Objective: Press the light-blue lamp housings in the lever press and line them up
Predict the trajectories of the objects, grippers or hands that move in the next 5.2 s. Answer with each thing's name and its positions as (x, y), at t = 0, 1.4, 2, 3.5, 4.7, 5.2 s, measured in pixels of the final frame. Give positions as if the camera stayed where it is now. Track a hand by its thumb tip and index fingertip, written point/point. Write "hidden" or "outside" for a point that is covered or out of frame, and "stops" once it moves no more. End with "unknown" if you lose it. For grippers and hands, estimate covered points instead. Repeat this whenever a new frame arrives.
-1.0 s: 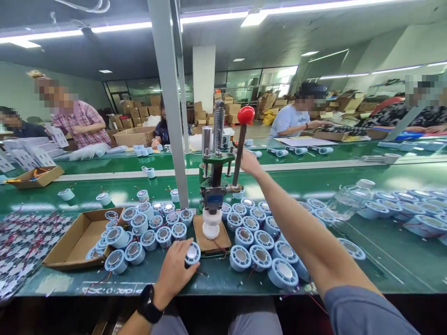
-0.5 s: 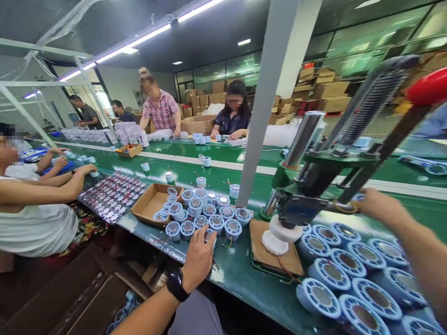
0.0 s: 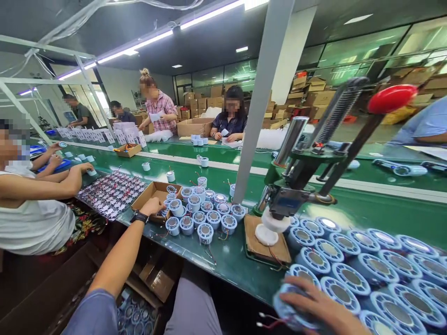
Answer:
press lever with red knob: (391, 99) (391, 99) (391, 99) (403, 83) (398, 94) (398, 94)
light-blue lamp housing: (297, 305) (263, 280) (249, 266) (270, 221) (249, 253) (222, 235)
light-blue slotted round cover: hidden (235, 259) (249, 262) hidden (251, 251) (222, 232)
left hand: (167, 201)/(162, 203) (237, 269)/(237, 246) (248, 271)/(250, 241) (281, 234)/(277, 217) (248, 261)/(257, 240) (199, 223)/(209, 212)
right hand: (302, 318)/(281, 295) (258, 286)/(255, 268) (246, 272)/(255, 248) (379, 76)/(352, 99) unknown

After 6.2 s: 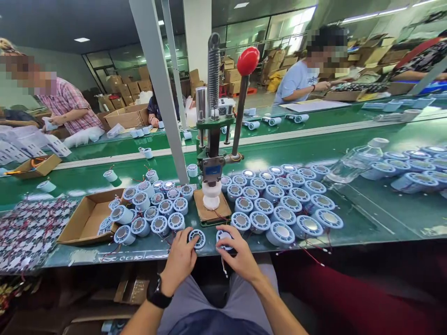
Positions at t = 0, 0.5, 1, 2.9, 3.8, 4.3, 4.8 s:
press lever with red knob: (248, 61) (248, 61) (248, 61) (263, 245) (245, 66) stops
light-blue lamp housing: (225, 240) (224, 241) (207, 239) (212, 194) (201, 236) (188, 227) (188, 227)
light-blue lamp housing: (240, 222) (240, 222) (240, 222) (240, 222) (240, 222) (240, 222) (240, 246)
light-blue slotted round cover: (197, 239) (201, 237) (207, 236) hidden (201, 234) (186, 224) (186, 224)
left hand: (190, 248)/(202, 238) (201, 248)/(203, 225) (206, 245)/(203, 221) (218, 203)/(203, 184) (199, 243)/(200, 224) (125, 224)/(131, 213) unknown
right hand: (220, 246)/(216, 247) (222, 247)/(218, 236) (211, 248)/(207, 224) (269, 246)/(258, 246) unknown

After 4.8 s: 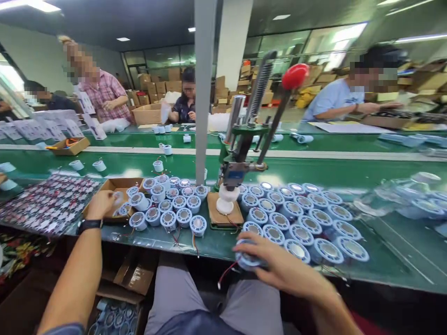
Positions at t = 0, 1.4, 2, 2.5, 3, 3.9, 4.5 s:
press lever with red knob: (295, 76) (295, 76) (295, 76) (293, 71) (293, 264) (291, 78) (294, 79)
light-blue lamp housing: (198, 224) (198, 224) (198, 224) (198, 224) (198, 224) (198, 224) (185, 223)
light-blue lamp housing: (248, 255) (222, 245) (218, 232) (224, 197) (227, 198) (218, 237) (200, 230)
light-blue slotted round cover: (198, 222) (198, 222) (198, 222) (198, 222) (198, 222) (198, 222) (185, 221)
light-blue slotted round cover: hidden (227, 239) (223, 229) hidden hidden (221, 235) (202, 227)
right hand: (261, 263)/(236, 248) (227, 250)/(229, 223) (273, 168)/(273, 132) (286, 63)/(270, 78) (289, 255)/(278, 253) (288, 77)/(283, 67) (209, 239)/(200, 224)

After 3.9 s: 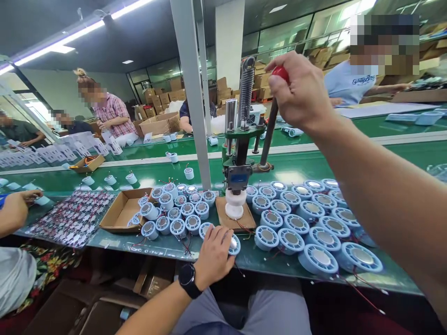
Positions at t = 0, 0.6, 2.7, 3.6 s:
light-blue lamp housing: (206, 231) (194, 231) hidden hidden
light-blue lamp housing: (231, 245) (211, 237) hidden (193, 242)
light-blue slotted round cover: (206, 229) (194, 230) hidden hidden
light-blue slotted round cover: (232, 243) (211, 235) hidden (193, 240)
left hand: (232, 255)/(235, 233) (207, 243)/(207, 230) (196, 228)/(195, 213) (191, 236)/(187, 222)
right hand: (273, 78)/(269, 67) (219, 247)/(209, 232) unknown

